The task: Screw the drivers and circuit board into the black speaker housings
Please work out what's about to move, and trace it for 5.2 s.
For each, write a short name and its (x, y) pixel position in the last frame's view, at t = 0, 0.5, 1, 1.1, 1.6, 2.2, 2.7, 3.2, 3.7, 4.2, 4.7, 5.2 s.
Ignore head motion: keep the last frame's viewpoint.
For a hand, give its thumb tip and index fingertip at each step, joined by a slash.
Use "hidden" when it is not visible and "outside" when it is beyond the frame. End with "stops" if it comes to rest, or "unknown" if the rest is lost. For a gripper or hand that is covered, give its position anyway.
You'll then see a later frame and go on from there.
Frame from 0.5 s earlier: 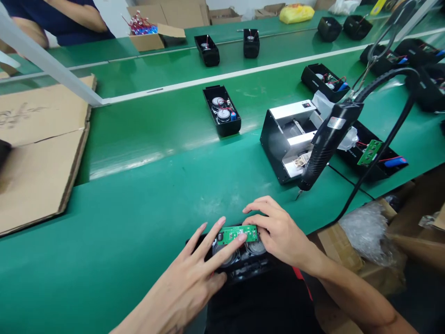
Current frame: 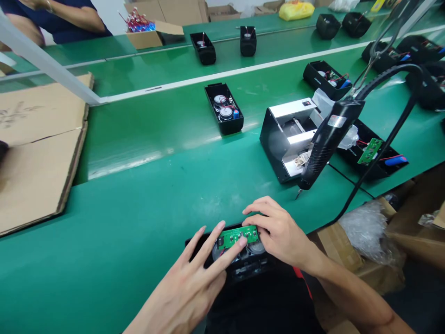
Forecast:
black speaker housing with drivers: (235, 252) (233, 259) (235, 258) (235, 258) (235, 258) (235, 258) (243, 247) (245, 246) (245, 244) (244, 239) (234, 234) (235, 233)
green circuit board: (238, 237) (240, 245) (248, 283) (246, 288) (247, 276) (250, 262) (239, 273) (238, 278) (238, 274) hidden hidden hidden
left hand: (214, 274)/(226, 274) (161, 274)/(177, 264) (152, 261)/(159, 256) (153, 264)/(159, 257) (249, 154)/(254, 155) (215, 237)/(217, 211) (235, 291)/(226, 268) (239, 278)/(241, 264) (234, 271)/(238, 263) (236, 268)/(239, 258) (231, 263)/(210, 259) (232, 263)/(222, 260)
right hand: (259, 221)/(242, 230) (261, 227)/(243, 238) (255, 277)/(238, 275) (250, 285)/(240, 282) (235, 275)/(231, 268) (261, 251)/(249, 256) (247, 271)/(246, 274) (252, 276)/(249, 275) (257, 267)/(246, 275) (254, 269)/(245, 272) (239, 244)/(221, 238) (240, 252)/(222, 244)

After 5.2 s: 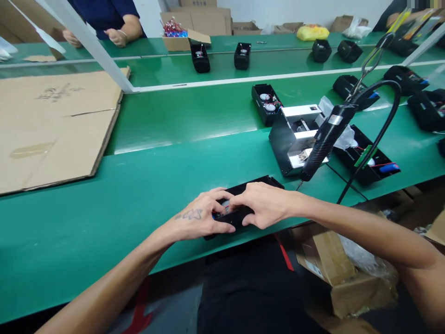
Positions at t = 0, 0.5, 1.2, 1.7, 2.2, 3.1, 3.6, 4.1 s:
black speaker housing with drivers: (240, 206) (244, 207) (245, 218) (245, 215) stops
black electric screwdriver: (327, 140) (327, 140) (322, 145) (435, 105) (390, 132) (353, 202) (362, 245) outside
left hand: (235, 230)/(227, 228) (234, 233)/(232, 229) (238, 242)/(236, 240) unknown
right hand: (243, 221)/(228, 214) (238, 225)/(233, 217) (307, 152)/(319, 142) (361, 112)/(376, 108) (329, 145)/(341, 132) (281, 206)/(289, 184) (272, 226)/(286, 210) (375, 127)/(372, 132)

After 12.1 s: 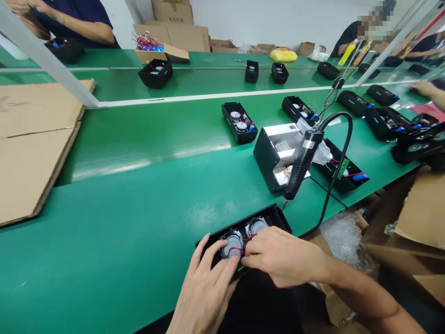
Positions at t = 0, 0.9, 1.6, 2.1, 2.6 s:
black speaker housing with drivers: (245, 240) (241, 228) stops
left hand: (233, 268)/(241, 257) (233, 250)/(228, 229) (232, 250)/(224, 229) (233, 250)/(222, 230) (233, 246)/(223, 227)
right hand: (259, 268)/(249, 268) (243, 245)/(235, 239) (237, 247)/(230, 237) (237, 248)/(231, 236) (236, 245)/(234, 239)

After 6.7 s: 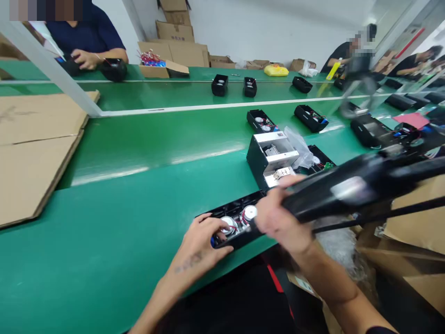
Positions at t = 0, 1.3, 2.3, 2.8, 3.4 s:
black speaker housing with drivers: hidden (219, 238) (223, 227) (222, 231) (222, 231)
black electric screwdriver: hidden (302, 176) (310, 140) (340, 194) (309, 204)

